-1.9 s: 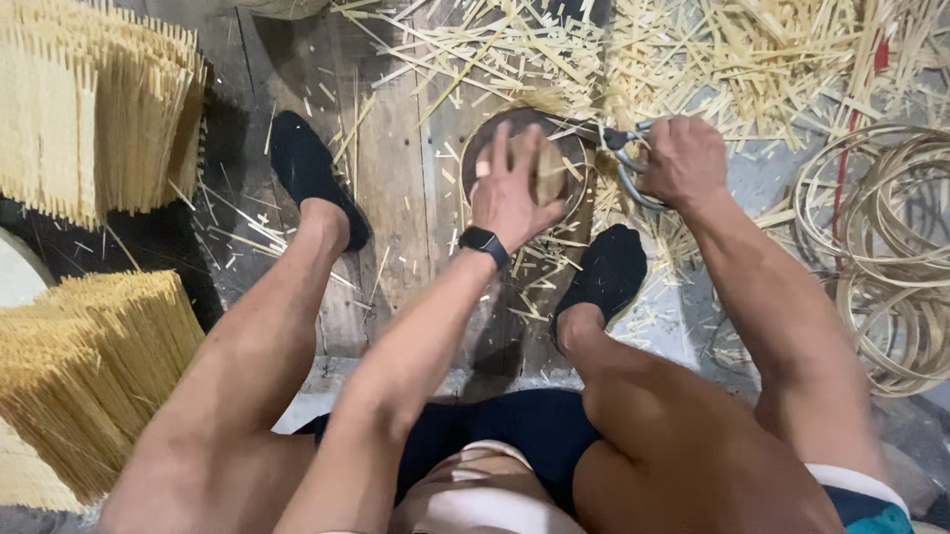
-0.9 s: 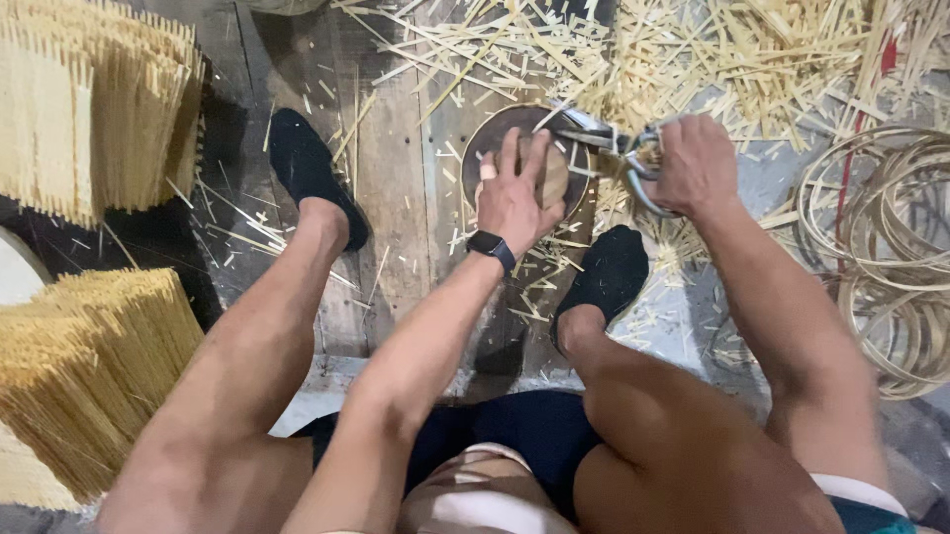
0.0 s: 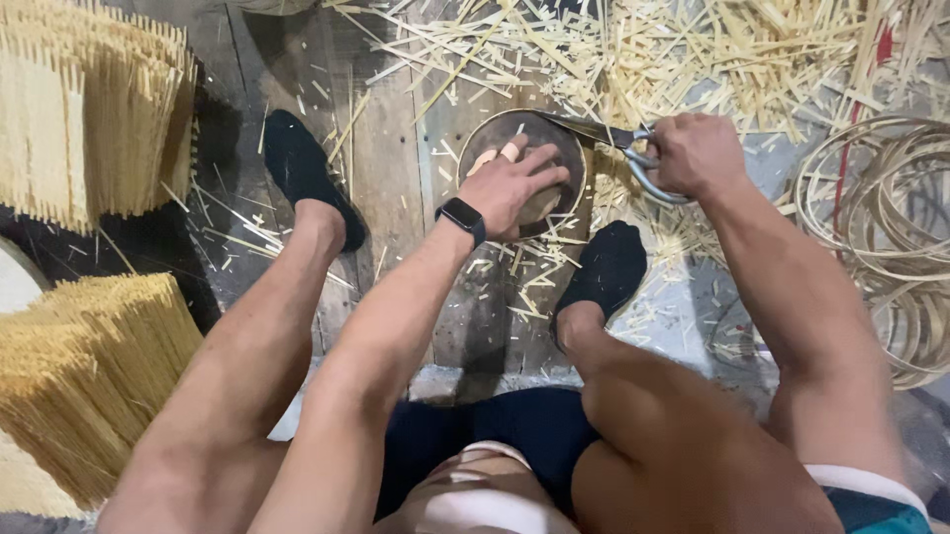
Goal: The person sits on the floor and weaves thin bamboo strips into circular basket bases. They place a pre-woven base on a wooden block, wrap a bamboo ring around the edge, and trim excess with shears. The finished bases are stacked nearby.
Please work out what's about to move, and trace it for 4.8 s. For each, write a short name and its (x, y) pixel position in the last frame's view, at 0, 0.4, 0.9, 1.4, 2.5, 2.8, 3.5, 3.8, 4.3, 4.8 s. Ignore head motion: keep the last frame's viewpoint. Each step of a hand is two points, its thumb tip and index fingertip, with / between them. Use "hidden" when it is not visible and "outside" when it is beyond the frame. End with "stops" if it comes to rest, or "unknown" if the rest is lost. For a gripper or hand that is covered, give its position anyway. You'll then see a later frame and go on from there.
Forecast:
metal shears: (619, 139) (712, 224) (795, 63) (751, 63) stops
round wooden mold block: (521, 172) (527, 155) (553, 162) (569, 166) (580, 139) (587, 144) (624, 135) (680, 143) (649, 170) (554, 118)
round woven bamboo tray: (521, 172) (524, 155) (543, 156) (557, 160) (572, 136) (585, 139) (627, 83) (537, 110) (503, 95) outside
left hand: (512, 230)/(564, 174) (573, 189)/(531, 121) (551, 104)/(536, 88) (585, 88)/(581, 85) (514, 145)/(529, 147) (551, 181)/(550, 191) (597, 122)/(597, 104) (473, 75)/(485, 85) (572, 117)/(558, 95) outside
right hand: (651, 147)/(666, 141) (717, 242)/(733, 230) (772, 101)/(802, 107) (623, 137)/(631, 140) (644, 169)/(641, 169) (645, 170)/(647, 170) (614, 139)/(645, 111) (721, 157)/(682, 139) (682, 181)/(668, 156) (672, 142)/(643, 160)

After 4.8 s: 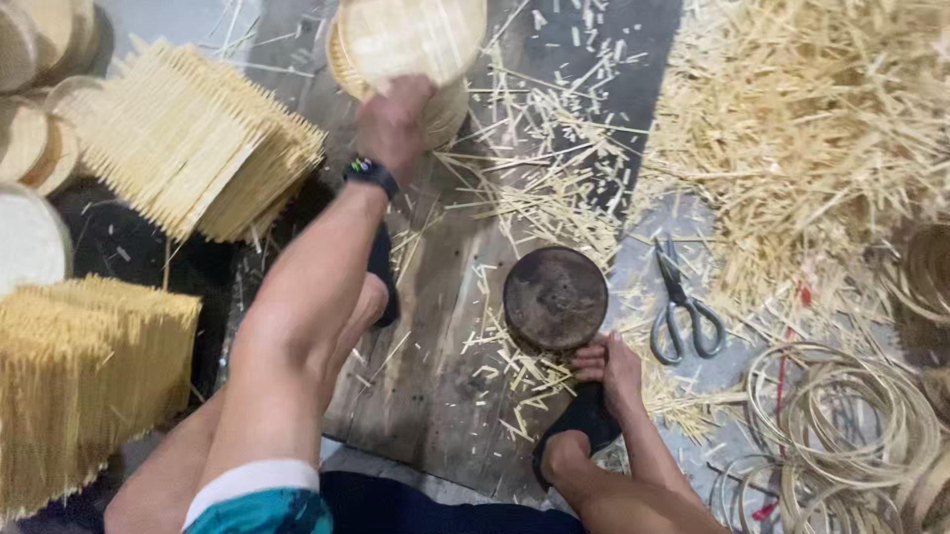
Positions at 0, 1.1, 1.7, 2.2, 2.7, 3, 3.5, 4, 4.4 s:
round woven bamboo tray: (413, 30) (407, 51) stops
woven bamboo mat: (171, 133) (171, 133) (164, 125) (164, 144) (53, 139) (135, 152) (434, 164) (542, 288) (547, 285)
left hand: (413, 97)/(428, 90) (271, 174)/(216, 123) (216, 194)/(203, 194) (187, 193)/(188, 189) outside (48, 178)/(26, 182) (388, 241)/(396, 228) (494, 293)/(482, 279) (491, 286)/(470, 266)
right hand: (616, 334)/(592, 342) (552, 342)/(539, 373) (543, 350)/(536, 359) (538, 350)/(529, 357) (538, 353)/(530, 357) (537, 351)/(530, 357) (637, 312)/(589, 310) (578, 315)/(588, 310) (580, 314)/(589, 312)

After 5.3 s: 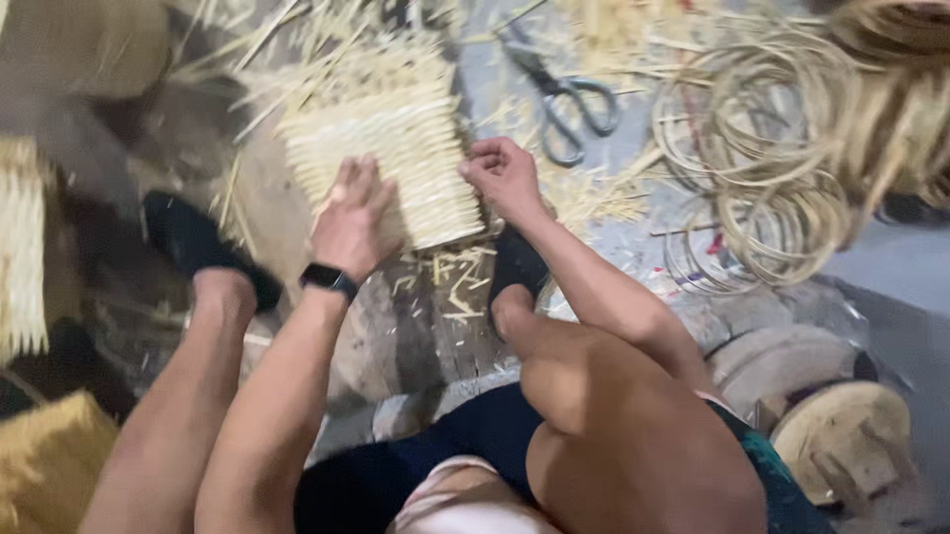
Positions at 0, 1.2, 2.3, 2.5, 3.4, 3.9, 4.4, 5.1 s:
woven bamboo mat: (383, 166) (395, 200) stops
thin bamboo ring: hidden (474, 369) (393, 276) (400, 271) (405, 245) (385, 201) (394, 189) (402, 193)
left hand: (392, 246)/(393, 184) (379, 271)/(410, 238) (242, 203)/(267, 250) (231, 191)/(258, 243) (311, 186)/(323, 218) (298, 188)/(303, 186) (335, 209)/(324, 200) (344, 212)/(334, 206)
right hand: (474, 163)/(485, 148) (402, 333)/(400, 312) (459, 154)/(482, 213) (458, 145)/(466, 210) (446, 133)/(465, 175) (444, 165)/(451, 159) (450, 166)/(454, 157) (457, 169)/(461, 162)

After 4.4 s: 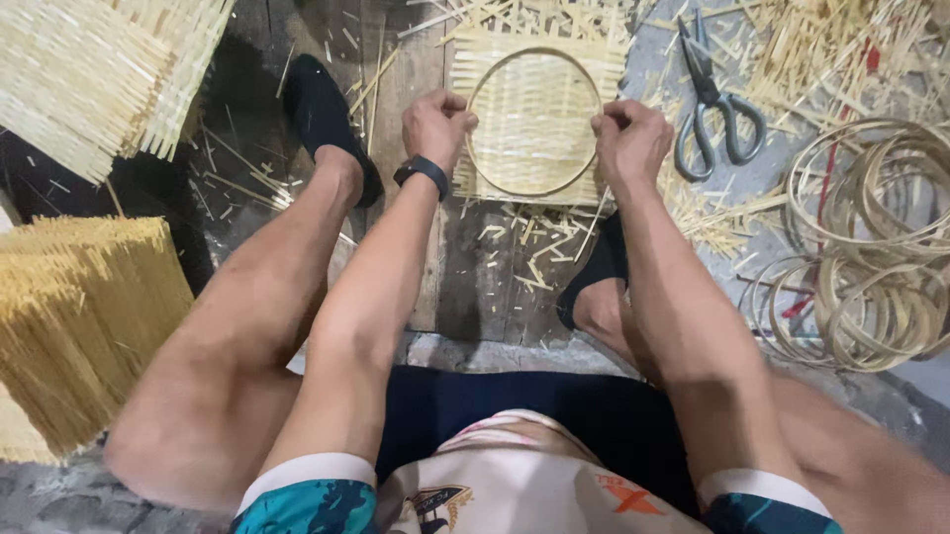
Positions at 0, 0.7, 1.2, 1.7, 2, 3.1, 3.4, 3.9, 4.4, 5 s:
round wooden mold block: hidden hidden hidden hidden hidden hidden hidden hidden (591, 81) (537, 115)
woven bamboo mat: (534, 119) (534, 119) (534, 119) (563, 119) (555, 115) (540, 135) (538, 130) (539, 139) (583, 96) (538, 123)
thin bamboo ring: (534, 122) (537, 130) (535, 131) (552, 126) (550, 123) (539, 139) (541, 133) (543, 141) (582, 100) hidden
left hand: (469, 120)/(461, 107) (473, 127)/(465, 118) (469, 131)/(462, 121) (545, 64)/(543, 57) (542, 59)/(541, 56) (538, 62)/(521, 69) (501, 99)/(482, 89) (495, 112)/(495, 119) (553, 137)/(585, 116) (428, 136)/(423, 122)
right hand: (601, 119)/(607, 112) (603, 125)/(610, 120) (596, 127)/(609, 117) (507, 207)/(511, 146) (519, 181)/(525, 132) (579, 49)/(577, 70) (511, 57)/(529, 61) (515, 52)/(536, 58) (752, 132)/(761, 122) (507, 164)/(499, 97)

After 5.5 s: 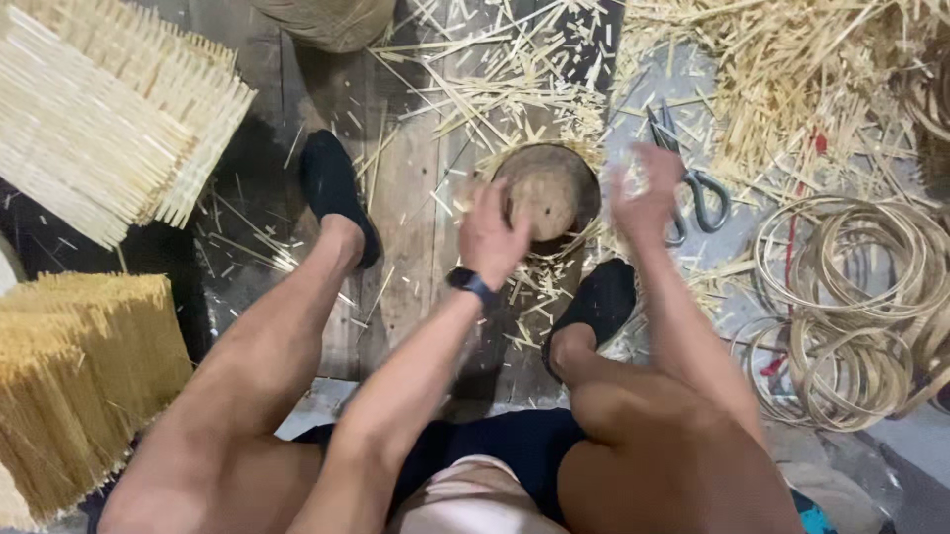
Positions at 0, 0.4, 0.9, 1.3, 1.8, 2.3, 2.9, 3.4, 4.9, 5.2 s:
metal shears: (678, 168) (671, 209) (632, 218) (633, 209) (626, 201) (620, 199) (628, 201) (620, 199) (626, 197) (630, 197)
round wooden mold block: (545, 196) (543, 200) (543, 202) (544, 206) (545, 209) (542, 208) (536, 209) stops
left hand: (533, 207)/(496, 178) (551, 244)/(531, 174) (565, 238)/(544, 177) (554, 243)/(555, 178) (545, 250)/(567, 186) (555, 250)/(553, 174) (542, 254)/(565, 186) (562, 247)/(545, 178) (550, 253)/(560, 187) (533, 257)/(564, 199)
right hand: (610, 181)/(629, 159) (657, 251)/(673, 239) (634, 235)/(663, 232) (649, 226)/(665, 217) (636, 224)/(668, 213) (631, 229)/(660, 213) (628, 220)/(663, 207) stops

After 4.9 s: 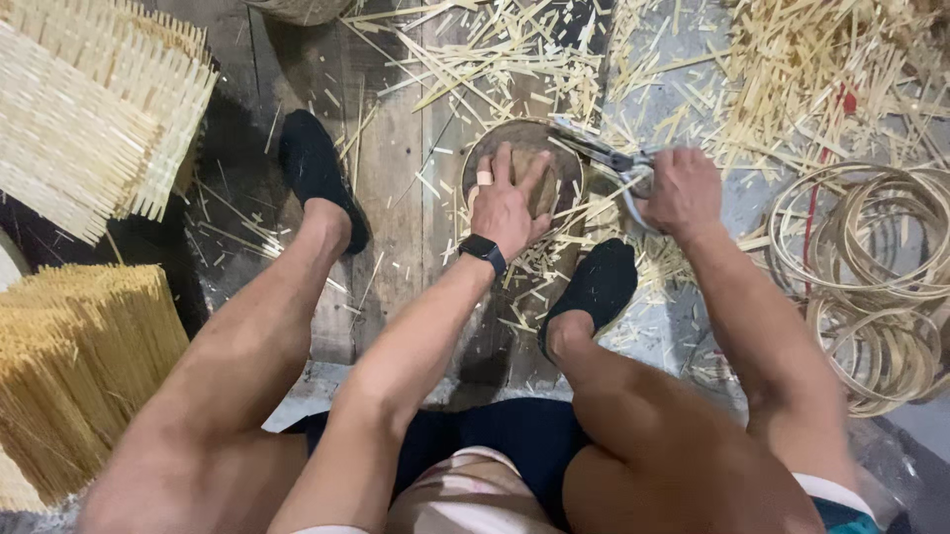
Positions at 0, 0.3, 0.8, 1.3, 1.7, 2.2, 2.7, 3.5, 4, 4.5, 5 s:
metal shears: (619, 163) (623, 164) (699, 136) (697, 126) stops
round wooden mold block: (521, 178) (522, 179) (528, 181) (540, 189) (541, 188) (541, 202) (541, 172) (554, 186) (576, 195) (496, 173) (496, 173)
woven bamboo mat: (521, 178) (522, 179) (528, 181) (539, 190) (540, 188) (541, 201) (541, 171) (556, 135) (452, 121) (510, 133) (530, 100)
thin bamboo ring: (521, 178) (522, 179) (528, 181) (539, 190) (540, 188) (541, 201) (541, 171) (556, 135) (452, 121) (510, 133) (530, 100)
left hand: (544, 225)/(551, 153) (525, 230)/(556, 167) (541, 162)/(534, 115) (559, 135)/(561, 128) (492, 167)/(482, 168) (490, 185)/(480, 186) (502, 223)/(502, 228) (565, 148)/(559, 119) (407, 74)/(424, 86) (447, 79)/(451, 85) (536, 170)/(546, 148)
right hand: (632, 189)/(664, 168) (638, 185)/(666, 172) (674, 168)/(716, 163) (588, 183)/(592, 185) (717, 155)/(701, 162) (594, 207)/(597, 209) (588, 200)/(597, 207) (566, 160)/(591, 138) (626, 176)/(613, 161) (614, 184)/(602, 188) (588, 210)/(592, 207)

